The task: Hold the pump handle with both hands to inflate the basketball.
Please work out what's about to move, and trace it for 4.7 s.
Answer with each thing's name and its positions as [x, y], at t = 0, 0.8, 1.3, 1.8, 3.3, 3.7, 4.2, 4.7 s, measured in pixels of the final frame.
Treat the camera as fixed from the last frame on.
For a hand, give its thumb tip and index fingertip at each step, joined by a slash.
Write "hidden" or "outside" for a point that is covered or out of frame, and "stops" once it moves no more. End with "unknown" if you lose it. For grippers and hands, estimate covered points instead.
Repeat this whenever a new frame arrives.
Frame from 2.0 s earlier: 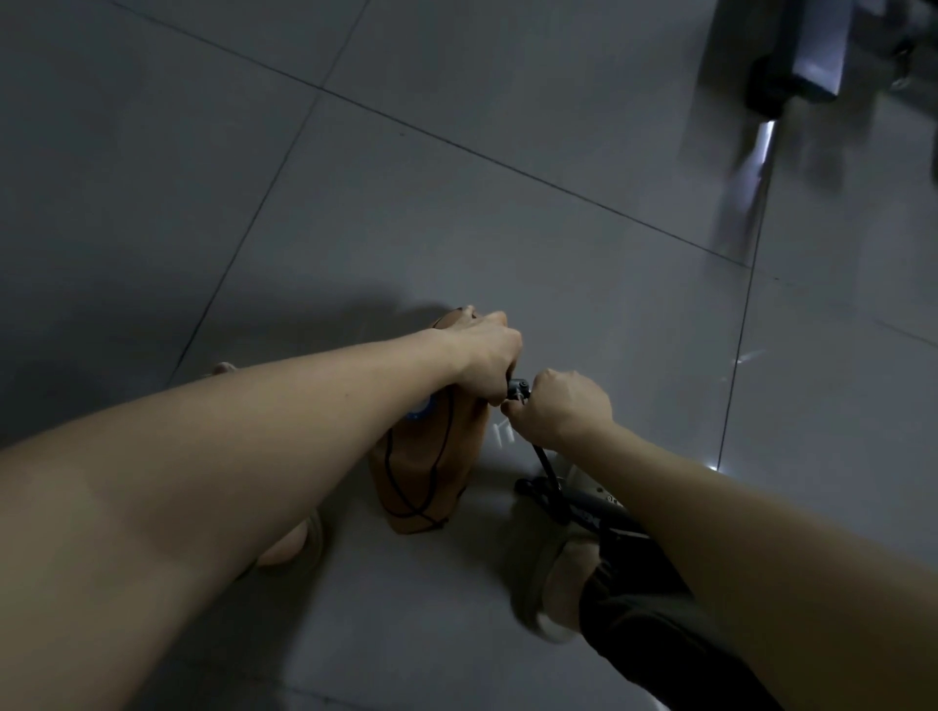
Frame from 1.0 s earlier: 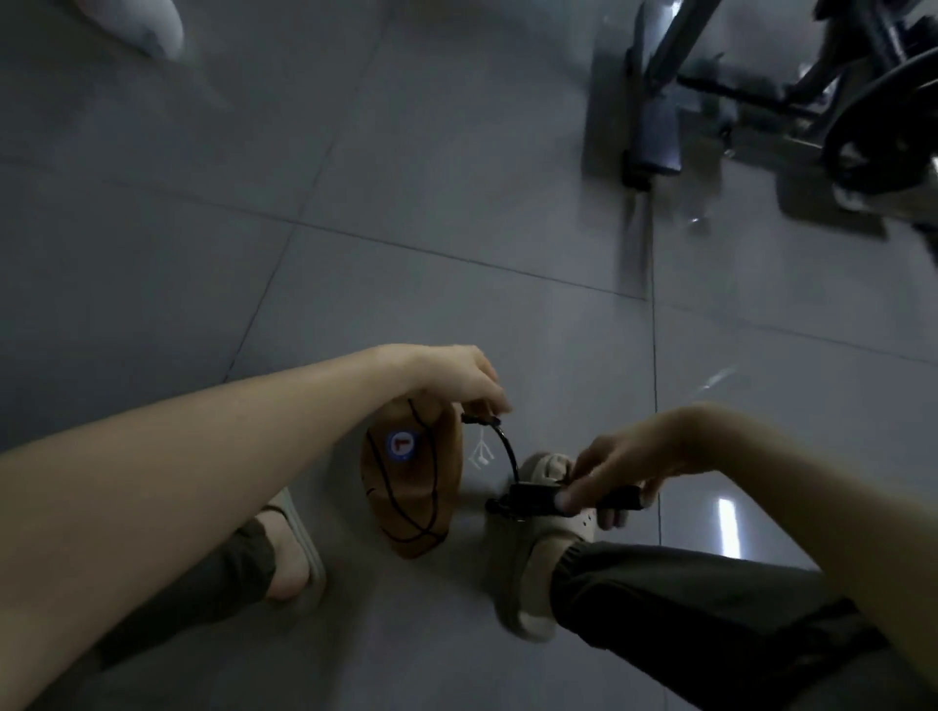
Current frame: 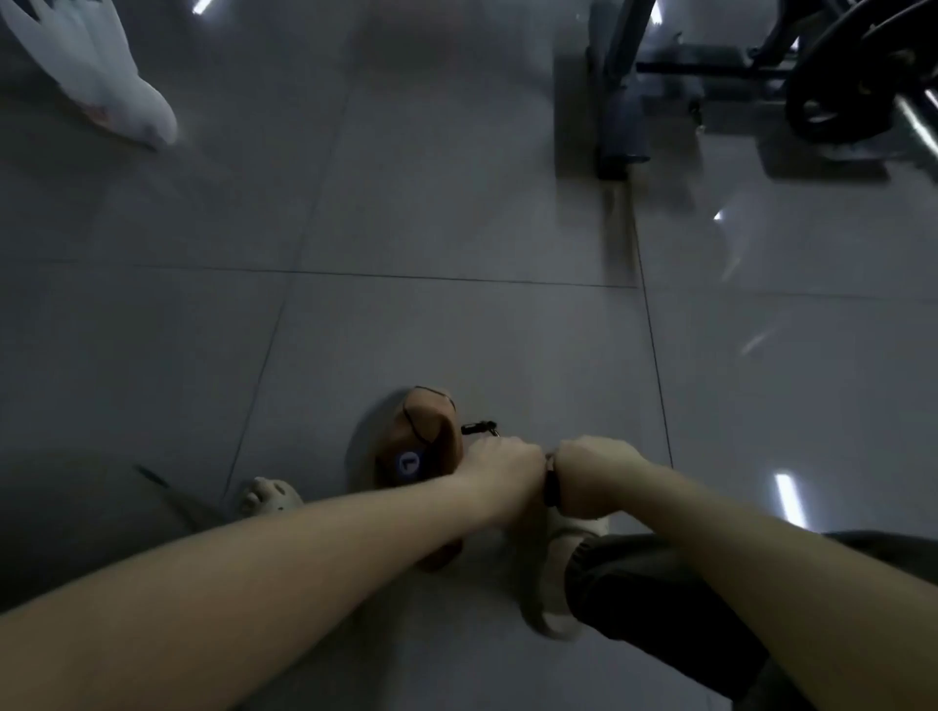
deflated orange basketball: [422, 457] [422, 457] [428, 473] [436, 478] [431, 454] [434, 468] [428, 482] [424, 474]
black floor air pump: [550, 484] [543, 476] [546, 508] [546, 508] [546, 508] [546, 508] [541, 457] [526, 483]
black pump hose with nozzle: [482, 428] [482, 428] [482, 428] [479, 461] [473, 463] [468, 459] [446, 463] [449, 466]
left hand: [528, 485]/[525, 482] [540, 497]/[519, 486] [467, 436]/[441, 450] [464, 453]/[446, 458] [481, 467]/[462, 452] [481, 467]/[455, 461] [456, 469]/[434, 459] [452, 467]/[429, 457]
right hand: [558, 500]/[564, 495] [556, 497]/[572, 495] [495, 408]/[497, 411] [473, 452]/[475, 459] [481, 460]/[472, 459] [472, 436]/[520, 476] [515, 433]/[534, 430] [516, 487]/[533, 480]

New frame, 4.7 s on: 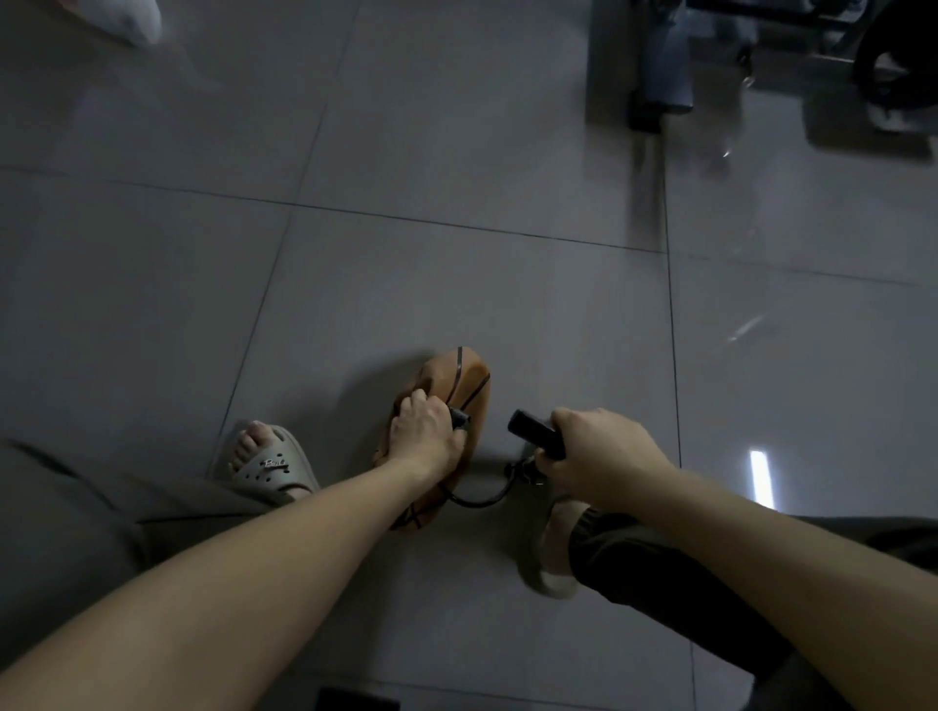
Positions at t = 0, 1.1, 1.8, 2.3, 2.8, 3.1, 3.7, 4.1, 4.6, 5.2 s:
black floor air pump: [545, 444] [595, 392] [562, 445] [568, 438] [516, 457] stops
black pump hose with nozzle: [459, 421] [441, 414] [441, 415] [440, 416] [443, 409] [435, 408] [451, 405] [451, 410] stops
right hand: [538, 448]/[556, 442] [576, 351]/[600, 346] [558, 438]/[576, 464] [541, 420]/[584, 406] [456, 403]/[470, 409] [441, 401]/[452, 416] [453, 415]/[456, 417] [446, 418]/[457, 423] [453, 428]/[462, 431] [463, 434]/[468, 433]

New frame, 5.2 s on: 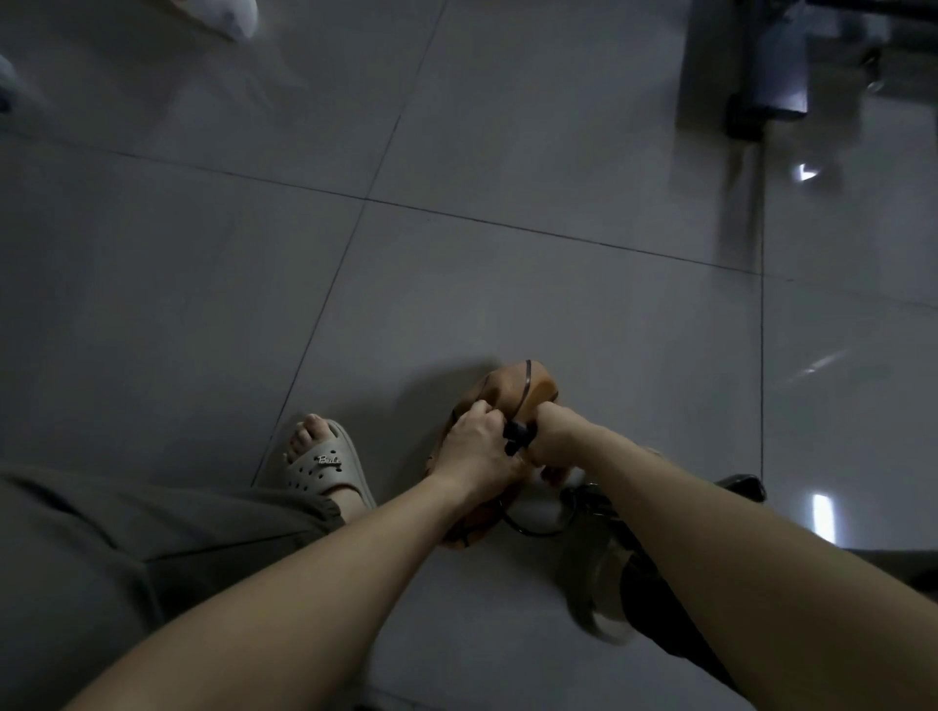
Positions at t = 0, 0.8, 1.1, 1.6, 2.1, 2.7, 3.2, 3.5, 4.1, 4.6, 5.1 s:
deflated orange basketball: [495, 440] [502, 460] [491, 461] [495, 470] [497, 476] [500, 481] [507, 478] [504, 479] [485, 463] [491, 463] [509, 467]
black pump hose with nozzle: [519, 435] [534, 448] [558, 443] [560, 468] [575, 490] [575, 490] [607, 471] [569, 435] [554, 396] [536, 380] [537, 367]
left hand: [531, 450]/[513, 435] [512, 442]/[494, 449] [490, 431]/[469, 443] [512, 446]/[495, 451] [520, 444]/[511, 400] [521, 443]/[516, 400] [543, 436]/[520, 398] [518, 434]/[547, 416] [491, 427]/[493, 408] [493, 401]/[501, 388] [507, 383]/[511, 384]
right hand: [526, 457]/[531, 456] [534, 448]/[526, 448] [560, 441]/[549, 440] [513, 423]/[516, 430] [519, 430]/[523, 445] [527, 424]/[526, 440] [551, 431]/[578, 453] [545, 437]/[567, 459] [535, 405]/[537, 407] [536, 374]/[511, 376] [539, 365]/[516, 355]

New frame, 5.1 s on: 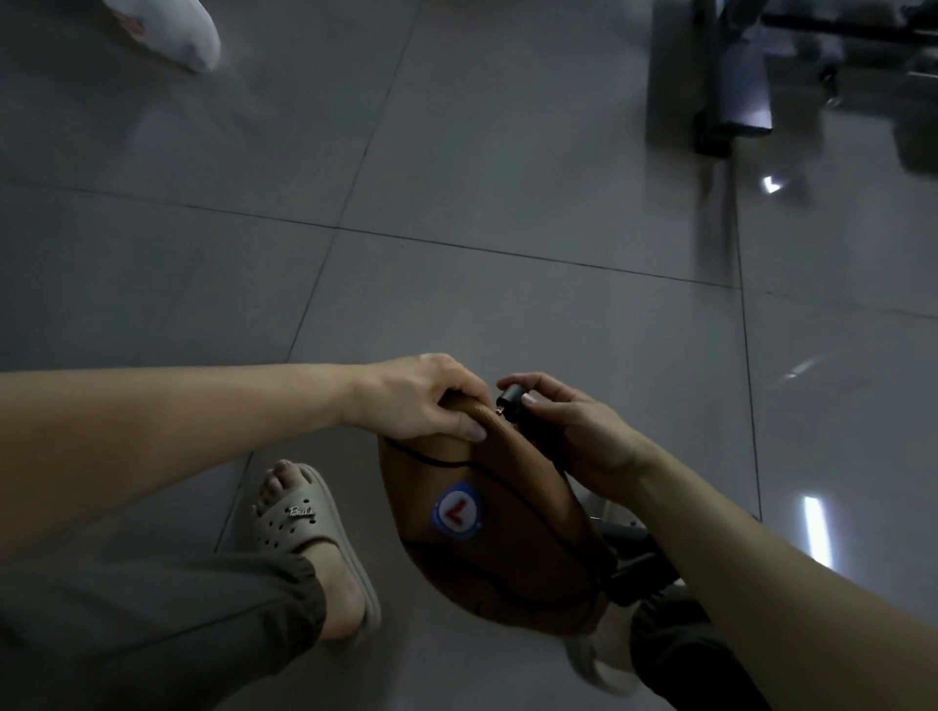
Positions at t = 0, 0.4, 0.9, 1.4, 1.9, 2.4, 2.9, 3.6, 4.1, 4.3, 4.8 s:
deflated orange basketball: [494, 520] [490, 521] [479, 498] [466, 453] [465, 453] [452, 445] [440, 463] [459, 476] [455, 449] [458, 469] [458, 470]
black pump hose with nozzle: [519, 408] [518, 410] [501, 420] [501, 419] [505, 418] [497, 407] [491, 415] [495, 417] [487, 414] stops
left hand: [487, 426]/[493, 426] [488, 432]/[487, 434] [480, 458]/[468, 443] [475, 446]/[457, 440] [477, 441]/[466, 436] [470, 438]/[492, 378] [470, 452]/[476, 401] [481, 452]/[502, 395] [462, 449]/[471, 390] [470, 460]/[483, 389] [471, 460]/[480, 393]
right hand: [522, 401]/[497, 391] [520, 401]/[496, 391] [506, 415]/[484, 405] [504, 415]/[484, 406] [506, 425]/[481, 378] [510, 424]/[496, 372] [506, 426]/[499, 351] [501, 425]/[489, 380] [491, 424]/[483, 389] [493, 421]/[488, 389] [497, 414]/[501, 398]

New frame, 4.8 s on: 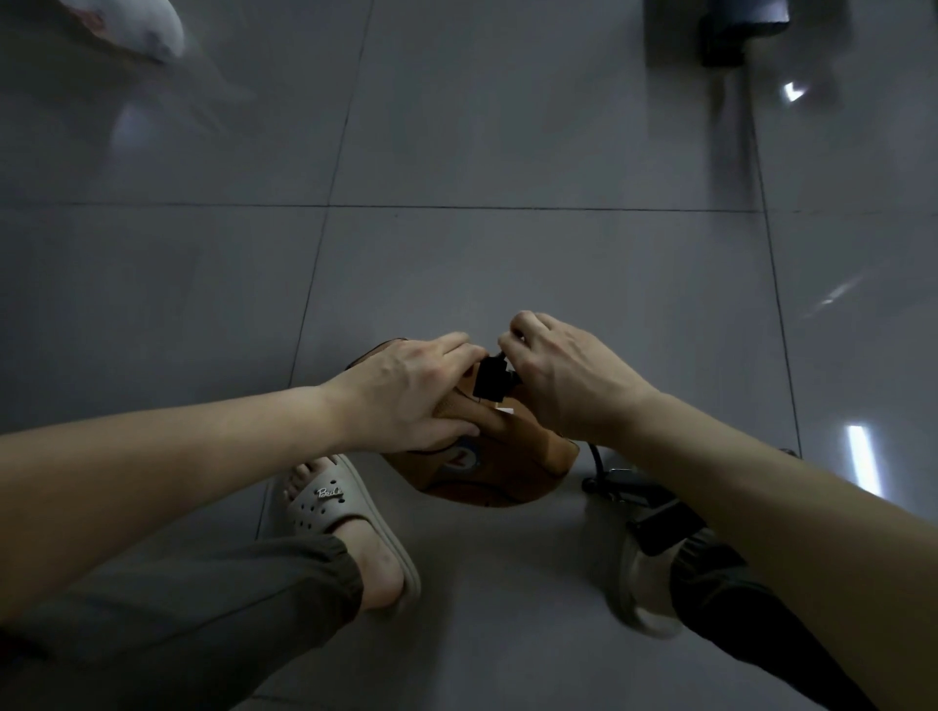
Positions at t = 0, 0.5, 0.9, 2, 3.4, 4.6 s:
deflated orange basketball: [472, 437] [480, 449] [458, 430] [470, 427] [479, 439] [548, 628]
black floor air pump: [660, 507] [660, 507] [660, 507] [658, 519] [666, 462] [828, 478]
black pump hose with nozzle: [497, 378] [500, 381] [499, 377] [575, 473] stops
left hand: [484, 426]/[487, 357] [490, 430]/[486, 366] [473, 421]/[487, 352] [439, 369]/[465, 366] [489, 408]/[470, 337] [798, 441]/[788, 404]
right hand: [507, 376]/[510, 359] [523, 377]/[529, 376] [493, 387]/[494, 368] [670, 587]/[650, 503] [653, 449]/[673, 439] [827, 492]/[833, 461]

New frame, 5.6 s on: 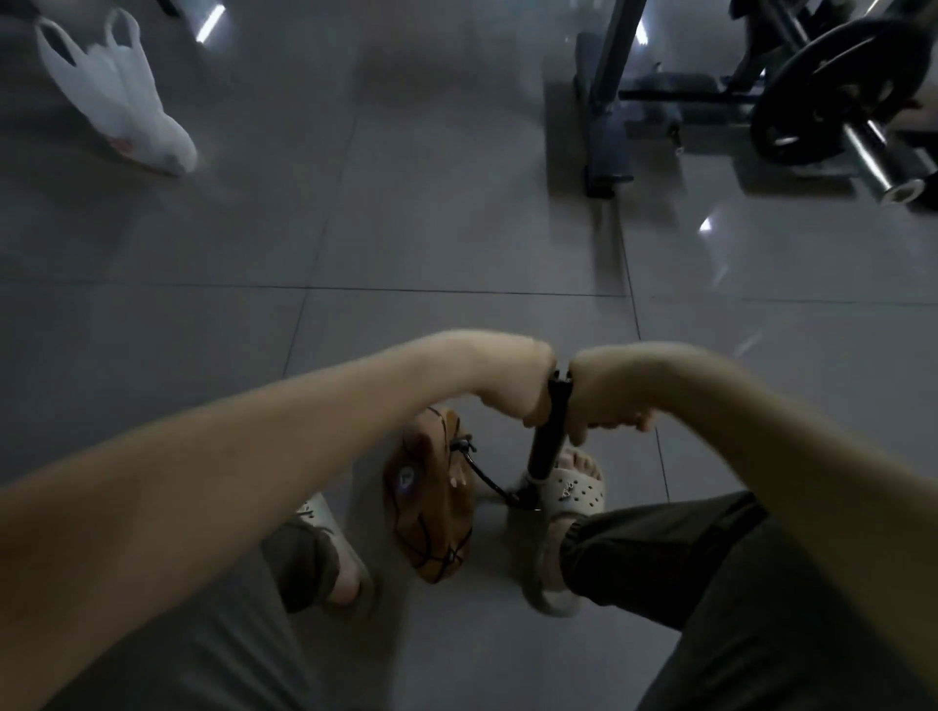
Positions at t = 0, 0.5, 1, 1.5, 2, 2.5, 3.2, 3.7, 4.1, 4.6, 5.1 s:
black floor air pump: [551, 428] [542, 470] [544, 456] [545, 443] [546, 467] [554, 429] [554, 433] [544, 464] [551, 417] [550, 471] [538, 459]
left hand: [538, 412]/[528, 413] [532, 477]/[521, 468] [534, 453]/[521, 449] [536, 426]/[520, 424] [536, 466]/[527, 456] [542, 402]/[528, 402] [543, 414]/[534, 413] [537, 469]/[528, 459] [538, 384]/[530, 390] [540, 479]/[529, 465] [526, 453]/[515, 452]
right hand: [573, 436]/[584, 429] [551, 481]/[557, 478] [555, 459]/[568, 459] [567, 439]/[578, 438] [555, 468]/[563, 469] [584, 416]/[587, 412] [575, 421]/[586, 418] [554, 473]/[564, 475] [582, 397]/[586, 394] [552, 479]/[563, 481] [547, 463]/[563, 459]

